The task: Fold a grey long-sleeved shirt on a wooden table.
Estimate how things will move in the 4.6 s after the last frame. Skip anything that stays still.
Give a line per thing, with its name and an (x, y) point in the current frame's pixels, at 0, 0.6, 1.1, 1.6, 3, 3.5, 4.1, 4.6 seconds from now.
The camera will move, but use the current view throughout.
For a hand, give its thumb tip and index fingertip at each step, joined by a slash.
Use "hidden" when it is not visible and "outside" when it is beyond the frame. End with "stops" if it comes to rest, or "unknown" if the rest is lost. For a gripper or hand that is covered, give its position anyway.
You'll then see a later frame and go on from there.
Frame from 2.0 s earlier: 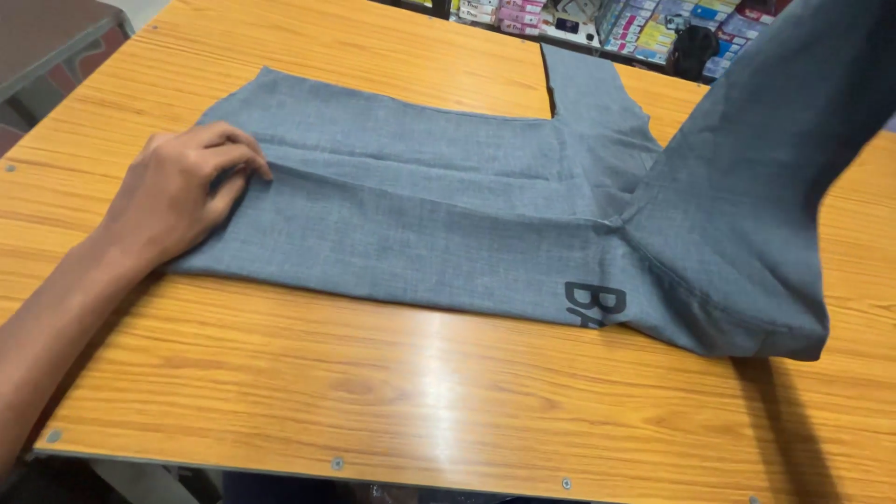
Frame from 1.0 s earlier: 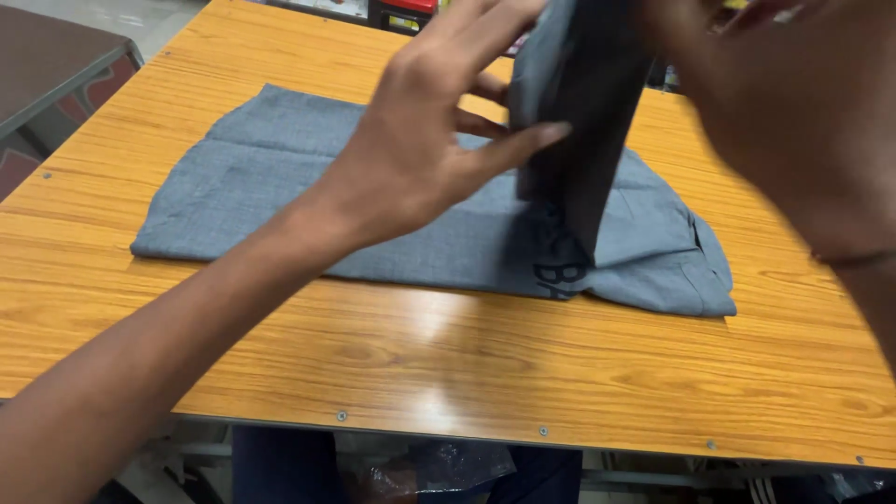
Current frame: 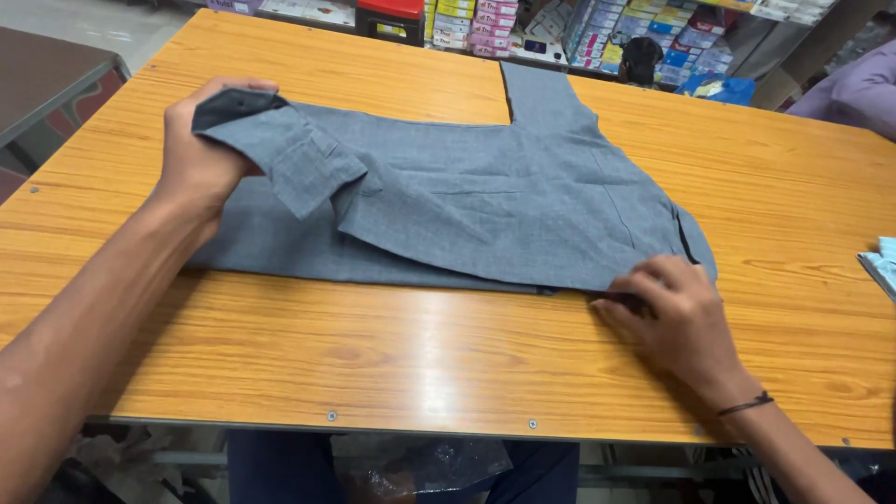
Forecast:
grey long-sleeved shirt: (462, 200) (461, 198) (460, 203) (452, 200) (462, 226) (453, 220) (454, 213) (447, 211)
left hand: (280, 122)/(281, 92) (284, 158)/(284, 139) (220, 187)/(195, 157) (219, 180)/(221, 151) (195, 244)/(199, 221) (214, 207)/(208, 186) (211, 208)/(205, 183) (230, 193)/(223, 176)
right hand: (599, 311)/(615, 290) (611, 295)/(615, 282) (649, 295)/(646, 283) (661, 278)/(661, 271) (677, 366)/(656, 326) (547, 281)/(533, 227) (529, 277)/(517, 226) (528, 278)/(518, 226)

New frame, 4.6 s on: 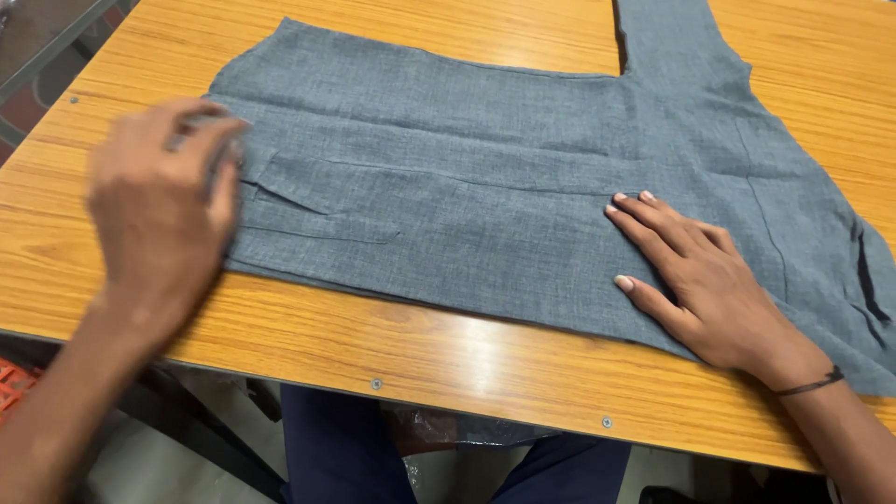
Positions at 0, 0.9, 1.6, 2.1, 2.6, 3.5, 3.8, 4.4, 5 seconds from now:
grey long-sleeved shirt: (532, 193) (532, 193) (532, 193) (526, 204) (526, 200) (524, 202) (521, 205) (519, 201) (524, 213)
left hand: (249, 158)/(239, 136) (449, 344)/(491, 291) (313, 357)/(337, 260) (282, 287)/(281, 265) (277, 264)/(271, 250) (222, 271)/(237, 247) (201, 268)/(231, 240) (196, 268)/(236, 244) (422, 324)/(463, 303)
right hand: (622, 284)/(614, 211) (596, 382)/(567, 302) (712, 423)/(706, 315) (736, 367)/(731, 338) (757, 367)/(757, 350) (774, 385)/(746, 350) (774, 381)/(738, 337) (773, 394)/(733, 342) (640, 372)/(620, 334)

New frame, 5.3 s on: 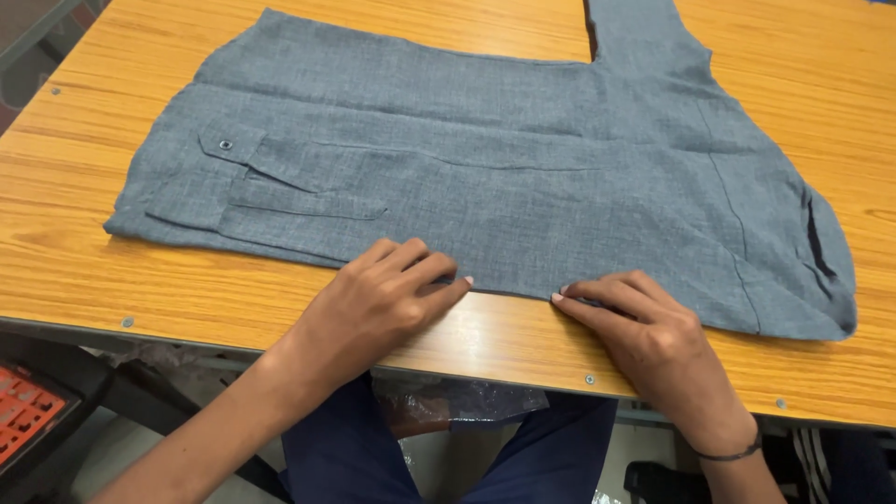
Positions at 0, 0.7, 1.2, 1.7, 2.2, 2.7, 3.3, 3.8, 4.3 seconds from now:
left hand: (437, 301)/(465, 281) (349, 300)/(363, 265) (259, 261)/(259, 220) (231, 240)/(223, 223) (230, 228)/(215, 215) (279, 196)/(267, 150) (455, 152)/(459, 100) (334, 118)/(326, 67) (341, 110)/(331, 56)
right hand: (587, 325)/(556, 292) (642, 331)/(634, 304) (690, 340)/(689, 313) (732, 306)/(732, 283) (732, 316)/(732, 285) (713, 304)/(724, 236) (612, 182)/(607, 126) (648, 176)/(651, 127) (649, 164)/(650, 132)

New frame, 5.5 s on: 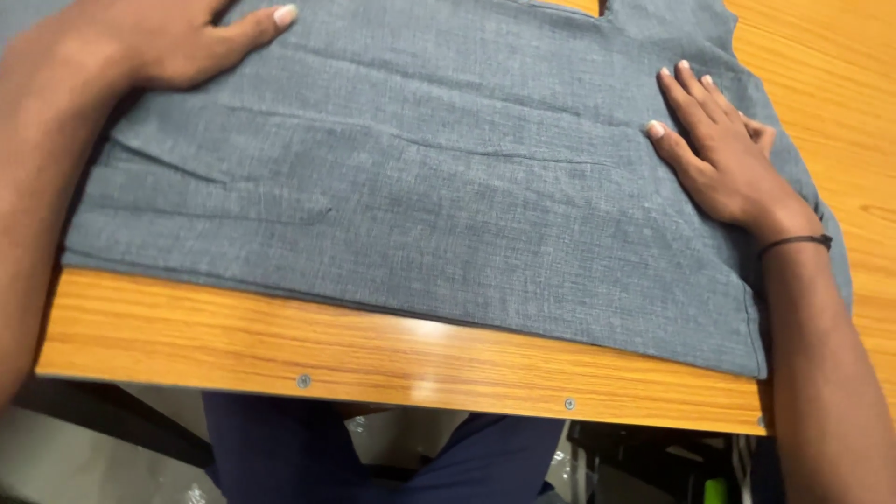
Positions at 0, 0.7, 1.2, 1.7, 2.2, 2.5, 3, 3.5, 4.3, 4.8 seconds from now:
left hand: (279, 19)/outside (276, 47)/outside outside outside outside outside outside outside outside outside
right hand: (653, 138)/(664, 80) (651, 149)/(663, 91) (662, 140)/(670, 99) (698, 130)/(718, 90) (713, 125)/(738, 94) (715, 128)/(744, 95) (715, 127)/(746, 90) (714, 126)/(746, 88) (715, 128)/(749, 87) (715, 120)/(751, 87)

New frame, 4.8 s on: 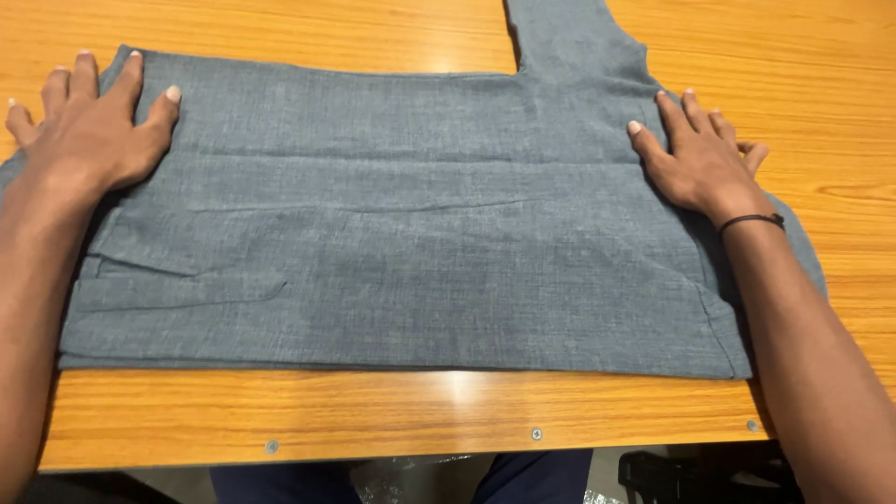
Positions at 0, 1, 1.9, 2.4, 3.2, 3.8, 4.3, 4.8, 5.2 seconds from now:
left hand: (167, 100)/(125, 54) (202, 125)/(178, 75) (204, 128)/(183, 79) (205, 127)/(183, 76) (193, 119)/(145, 71) (174, 119)/(137, 73) (351, 225)/(369, 147) (401, 298)/(423, 213) (285, 291)/(296, 202)
right hand: (635, 131)/(662, 97) (612, 156)/(625, 111) (615, 154)/(620, 114) (597, 162)/(596, 117) (602, 163)/(626, 109) (609, 157)/(630, 109) (551, 209)/(527, 152) (507, 301)/(473, 210) (575, 295)/(551, 208)

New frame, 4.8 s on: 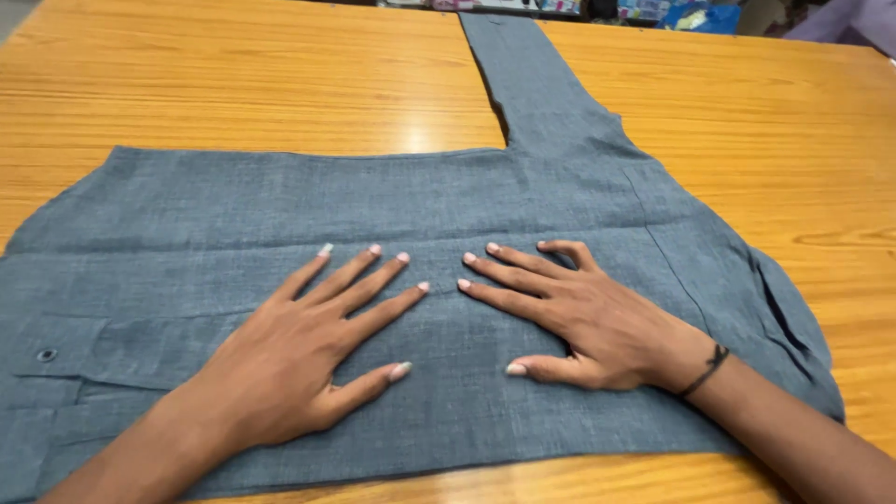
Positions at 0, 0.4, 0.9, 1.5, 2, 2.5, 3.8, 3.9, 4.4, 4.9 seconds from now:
grey long-sleeved shirt: (423, 284) (423, 284) (418, 297) (421, 335) (423, 340) (419, 336) (419, 336) (419, 336) (425, 340) (422, 349)
left hand: (401, 374)/(419, 285) (282, 373)/(291, 280) (137, 380)/(139, 295) (117, 414)/(114, 338) (119, 428)/(117, 347) (116, 423)/(117, 345) (143, 401)/(130, 320) (181, 376)/(174, 290) (219, 379)/(221, 288) (216, 256)/(214, 199)
right hand: (508, 369)/(467, 278) (574, 357)/(542, 270) (673, 356)/(667, 273) (686, 409)/(677, 306) (686, 408)/(677, 309) (684, 404)/(677, 305) (686, 373)/(666, 291) (675, 330)/(656, 279) (649, 350)/(618, 289) (601, 212)/(573, 177)

